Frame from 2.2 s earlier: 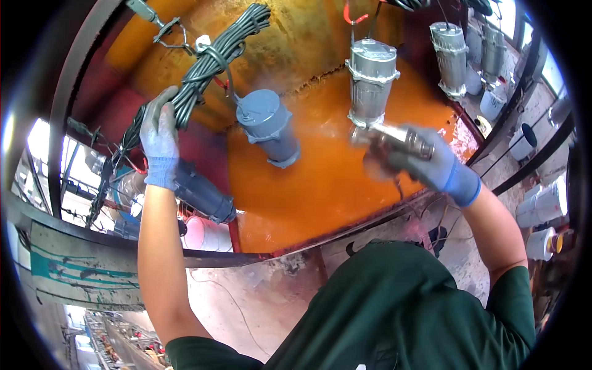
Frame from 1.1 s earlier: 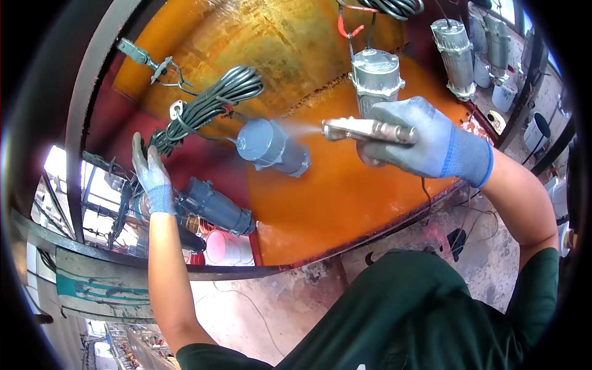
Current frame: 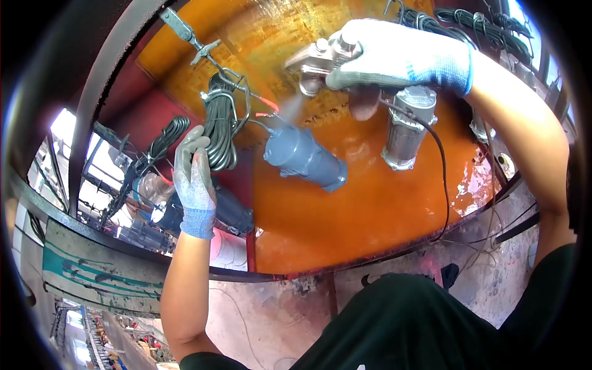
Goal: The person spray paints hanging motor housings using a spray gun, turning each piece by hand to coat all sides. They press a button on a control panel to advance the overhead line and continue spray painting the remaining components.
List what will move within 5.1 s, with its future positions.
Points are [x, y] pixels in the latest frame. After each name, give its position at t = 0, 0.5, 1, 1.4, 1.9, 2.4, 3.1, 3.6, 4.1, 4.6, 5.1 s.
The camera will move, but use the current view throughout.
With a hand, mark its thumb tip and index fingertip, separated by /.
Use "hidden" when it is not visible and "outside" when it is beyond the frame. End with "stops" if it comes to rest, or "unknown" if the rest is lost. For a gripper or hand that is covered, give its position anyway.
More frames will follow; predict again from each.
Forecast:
metal spray gun: [326, 63] [347, 46] [357, 68] [410, 156] [417, 203] [431, 235] [442, 178] [418, 162] [410, 224] [414, 229] [407, 169]
motor housing with coiled cable: [304, 158] [300, 157] [310, 170] [311, 161] [311, 161] [308, 176] [327, 167] [306, 156] [317, 164] [303, 175] [288, 165]
left hand: [198, 152]/[203, 141] [174, 139]/[178, 133] [184, 120]/[189, 116] [195, 148]/[194, 140] [263, 230]/[262, 220] [284, 38]/[275, 26] [270, 80]/[267, 64] [210, 133]/[207, 119] [230, 127]/[227, 105] [239, 122]/[239, 101] [192, 143]/[192, 130]
right hand: [335, 84]/[348, 87] [361, 74]/[374, 72] [367, 99]/[365, 89] [418, 174]/[417, 165] [416, 221]/[415, 209] [432, 247]/[433, 241] [442, 195]/[438, 187] [414, 185]/[415, 176] [416, 235]/[415, 224] [419, 245]/[427, 230] [419, 187]/[423, 176]

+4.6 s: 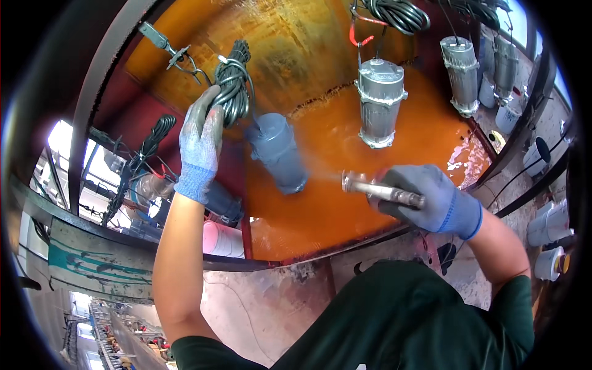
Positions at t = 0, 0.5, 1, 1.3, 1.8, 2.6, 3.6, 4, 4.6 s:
metal spray gun: [379, 190] [364, 133] [387, 113] [349, 48] [291, 73] [406, 161] [458, 188] [458, 182] [456, 167]
motor housing with coiled cable: [278, 153] [267, 147] [282, 138] [291, 138] [279, 145] [282, 144] [310, 147] stops
motor housing with coiled cable: [380, 102] [380, 102] [380, 102] [380, 102] [380, 102] [380, 102] [380, 102] [403, 97] [368, 97]
left hand: [216, 109]/[216, 91] [179, 133]/[179, 121] [180, 126]/[165, 111] [203, 106]/[198, 89] [189, 119]/[190, 107] [184, 128]/[185, 115] [393, 39]/[391, 6] [417, 37]/[422, 19] [305, 38]/[296, 26]
right hand: [386, 205]/[393, 190] [375, 147]/[382, 139] [397, 133]/[390, 128] [361, 84]/[344, 73] [308, 105]/[299, 95] [412, 170]/[408, 166] [452, 197]/[452, 193] [455, 190]/[454, 191] [454, 177]/[456, 178]

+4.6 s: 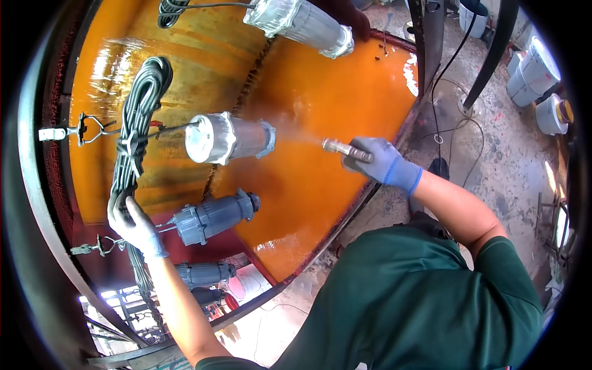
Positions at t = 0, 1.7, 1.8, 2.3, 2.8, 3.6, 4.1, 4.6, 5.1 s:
metal spray gun: [346, 150] [344, 165] [343, 152] [350, 133] [363, 136] [377, 137] [359, 183] [383, 175] [387, 166]
motor housing with coiled cable: [228, 139] [236, 143] [234, 142] [232, 128] [246, 128] [244, 126] [240, 124] [248, 127] [246, 125]
left hand: [128, 199]/[119, 192] [117, 137]/[97, 120] [116, 165]/[106, 149] [120, 195]/[115, 191] [109, 190]/[109, 176] [130, 188]/[122, 180] stops
right hand: [347, 166]/[354, 160] [350, 176]/[355, 172] [347, 170]/[352, 167] [355, 137]/[362, 134] [370, 148]/[373, 142] [374, 174]/[379, 158] [365, 188]/[368, 173] [386, 194]/[390, 182] [388, 189]/[395, 178]

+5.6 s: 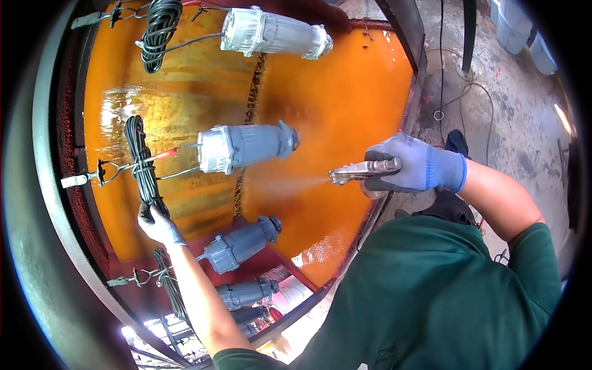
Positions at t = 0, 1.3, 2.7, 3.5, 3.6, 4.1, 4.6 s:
metal spray gun: [364, 171] [382, 186] [384, 151] [378, 158] [381, 158] [382, 160] [373, 145]
motor housing with coiled cable: [247, 146] [247, 161] [253, 155] [251, 158] [252, 159] [249, 155] [241, 155]
left hand: [150, 206]/[144, 203] [138, 118]/[131, 112] [129, 139]/[116, 136] [130, 182]/[119, 170] [131, 188]/[118, 175] [127, 214]/[125, 202] [132, 224]/[132, 218]
right hand: [372, 178]/[374, 166] [390, 202]/[390, 189] [388, 169]/[390, 160] [383, 173]/[385, 162] [386, 171]/[388, 161] [388, 166]/[392, 159] [378, 160]/[377, 151]

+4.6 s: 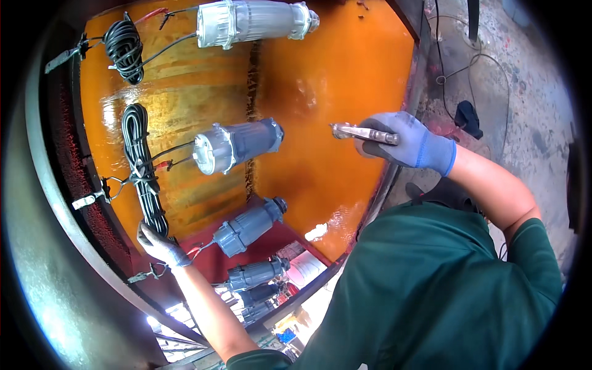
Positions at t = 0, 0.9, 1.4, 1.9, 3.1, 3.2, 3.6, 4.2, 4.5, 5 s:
metal spray gun: [364, 134] [366, 156] [357, 136] [371, 146] [364, 154] [366, 161] [339, 158] [247, 140] [255, 139] [237, 128]
motor housing with coiled cable: [238, 146] [242, 144] [236, 140] [239, 143] [242, 138] [242, 137] [241, 139] [228, 149] [230, 150] [215, 186]
left hand: [143, 227]/[142, 221] [149, 221]/[148, 220] [149, 216]/[148, 216] [144, 217]/[137, 217] [151, 227]/[150, 214] [153, 226]/[150, 215] [160, 224]/[158, 216] [169, 224]/[155, 214] [164, 216]/[159, 208] [129, 192]/[115, 184]
right hand: [369, 151]/[369, 139] [373, 163]/[375, 152] [365, 143]/[367, 139] [382, 157]/[381, 145] [376, 158]/[373, 141] [378, 170]/[374, 155] [353, 169]/[350, 153] [264, 167]/[252, 139] [262, 160]/[257, 133] [249, 145]/[243, 123]

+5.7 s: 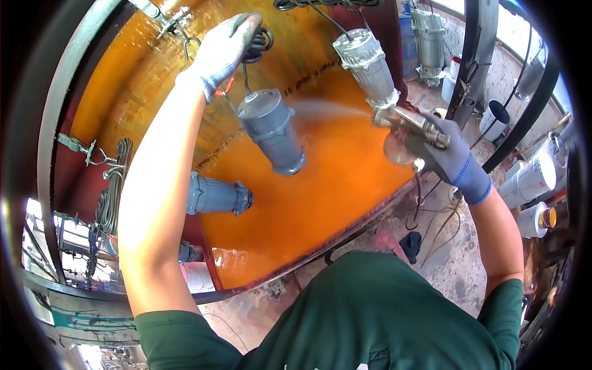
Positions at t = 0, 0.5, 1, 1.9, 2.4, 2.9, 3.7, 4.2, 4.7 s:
metal spray gun: [407, 126] [393, 104] [387, 111] [400, 133] [388, 108] [379, 83] [390, 96] [411, 130] [410, 105]
motor housing with coiled cable: [272, 130] [260, 124] [260, 132] [273, 119] [275, 125] [266, 125] [278, 122] [288, 123] [274, 133]
left hand: [254, 24]/[256, 19] [206, 56]/[219, 52] [187, 87]/[187, 73] [169, 96]/[169, 85] [172, 96]/[169, 85] [175, 91]/[161, 68] [174, 118]/[177, 106] [171, 120]/[171, 104] [169, 85]/[172, 80]
right hand: [406, 150]/[404, 140] [399, 118]/[393, 104] [401, 120]/[390, 93] [404, 155]/[402, 131] [393, 141]/[394, 123] [380, 121]/[377, 98] [387, 118]/[384, 103] [406, 152]/[405, 141] [409, 125]/[407, 119]

